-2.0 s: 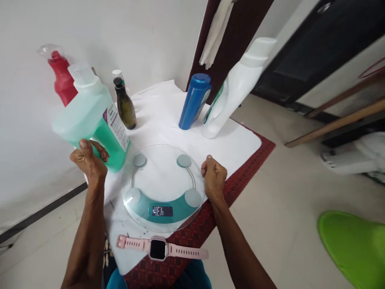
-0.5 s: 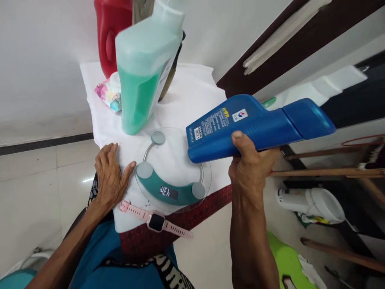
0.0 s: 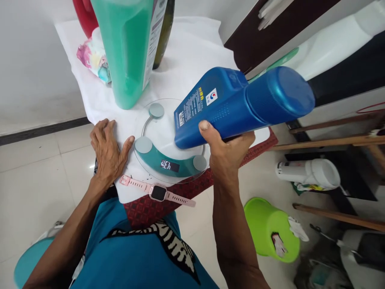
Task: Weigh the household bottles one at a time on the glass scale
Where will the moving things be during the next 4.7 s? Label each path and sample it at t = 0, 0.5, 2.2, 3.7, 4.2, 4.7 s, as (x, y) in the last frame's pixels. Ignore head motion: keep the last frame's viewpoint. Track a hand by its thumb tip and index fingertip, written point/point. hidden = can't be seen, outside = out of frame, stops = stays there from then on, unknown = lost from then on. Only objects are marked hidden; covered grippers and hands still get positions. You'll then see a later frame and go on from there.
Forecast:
blue shampoo bottle: (235, 107) (191, 12) stops
white detergent bottle with green label: (319, 50) (319, 50) (319, 50) (261, 89) (260, 95) (268, 93)
right hand: (201, 122)/(221, 104) (248, 151)/(243, 141) (286, 66)/(324, 62) (273, 119)/(248, 158) unknown

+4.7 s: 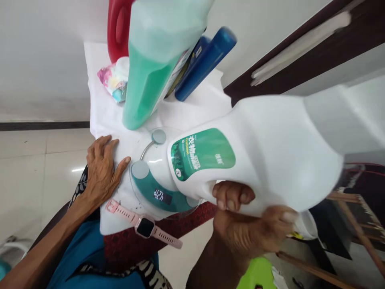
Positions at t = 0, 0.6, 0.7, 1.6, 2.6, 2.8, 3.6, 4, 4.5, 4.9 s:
large translucent jug of green liquid: (158, 60) (158, 60) (158, 60) (158, 60) (192, 34) (238, 83) (240, 135) (239, 135) (236, 133) (355, 92)
white detergent bottle with green label: (265, 153) (267, 70) (252, 69) (253, 54) stops
left hand: (128, 157)/(120, 140) (127, 157)/(120, 140) (127, 156)/(120, 140) (107, 130)/(99, 115) unknown
right hand: (274, 185)/(246, 204) (288, 68)/(267, 93) (278, 59)/(256, 79) (245, 144)/(238, 153) (218, 162)/(217, 167) (219, 162)/(217, 166) (220, 161)/(217, 165) (218, 162)/(217, 165) (221, 163)/(223, 170) (232, 176)/(222, 188)

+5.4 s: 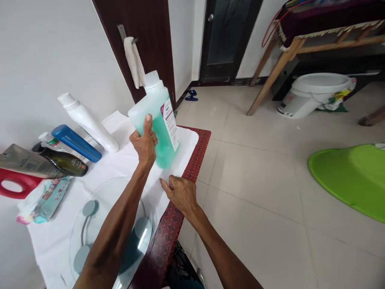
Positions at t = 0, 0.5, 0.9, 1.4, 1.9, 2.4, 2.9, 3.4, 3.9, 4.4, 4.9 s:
large translucent jug of green liquid: (159, 122) (169, 117) stops
white detergent bottle with green label: (90, 124) (90, 124) (85, 122) (106, 127) (57, 162) (59, 194) (65, 190) (52, 186) (36, 182) (126, 115) (140, 116)
left hand: (149, 112)/(146, 136) (136, 124)/(137, 132) (102, 123)/(98, 132) (92, 120)/(98, 137) (15, 193)/(35, 223) (18, 258)/(50, 269) outside/(19, 286) unknown

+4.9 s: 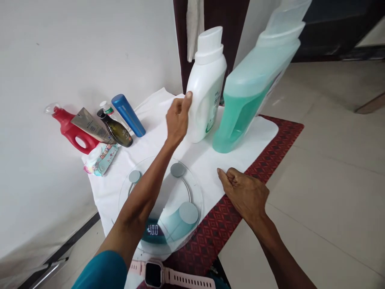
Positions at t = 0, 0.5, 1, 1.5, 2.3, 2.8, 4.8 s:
blue shampoo bottle: (129, 115) (128, 114) (131, 119) (122, 177) (122, 185) (123, 147) (169, 95)
left hand: (183, 91)/(181, 107) (136, 105)/(121, 105) (138, 115)/(124, 116) (133, 187)/(121, 177) (129, 221)/(115, 185) (140, 155)/(123, 151) unknown
right hand: (219, 169)/(233, 186) (218, 168)/(233, 186) (219, 169)/(232, 185) (220, 169)/(228, 182) (221, 169)/(226, 179) (219, 167)/(223, 179) (220, 169)/(227, 182)

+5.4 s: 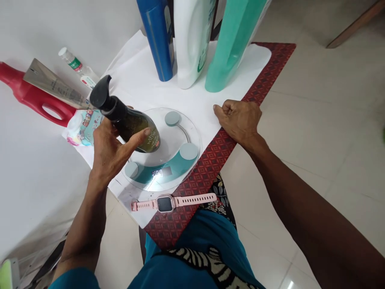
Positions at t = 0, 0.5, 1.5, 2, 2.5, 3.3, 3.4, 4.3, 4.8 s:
dark olive pump bottle: (131, 123) (132, 121) (149, 54) (162, 56) stops
small clear bottle with white cap: (81, 71) (81, 71) (81, 71) (81, 71) (80, 70) (106, 95) (111, 101) (138, 124) (119, 97)
left hand: (152, 130)/(134, 114) (86, 145)/(96, 138) (168, 74)/(149, 66) (177, 76)/(160, 67) (98, 72)/(78, 77) unknown

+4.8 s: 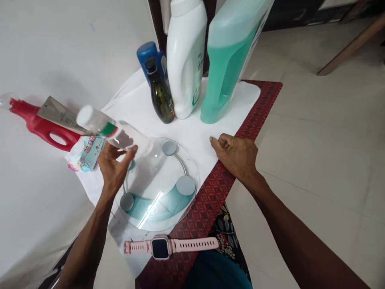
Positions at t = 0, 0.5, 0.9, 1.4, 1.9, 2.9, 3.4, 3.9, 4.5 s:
small clear bottle with white cap: (117, 134) (139, 87) (141, 92) stops
colorful pack of wet wipes: (85, 153) (85, 153) (85, 153) (87, 153) (75, 161) (151, 169) (151, 165) (191, 130) (199, 126)
left hand: (136, 144)/(126, 138) (150, 97)/(142, 100) (140, 109)/(126, 103) (96, 162)/(73, 155) (78, 170)/(68, 172) (82, 195)/(90, 180) (155, 183)/(134, 163) (188, 146)/(171, 120) (194, 135)/(188, 111)
right hand: (211, 139)/(224, 150) (213, 136)/(226, 150) (212, 141)/(225, 151) (210, 146)/(222, 153) (211, 144)/(222, 152) (215, 144)/(223, 153) (212, 139)/(224, 151) (235, 125)/(226, 147) (229, 126)/(228, 134)

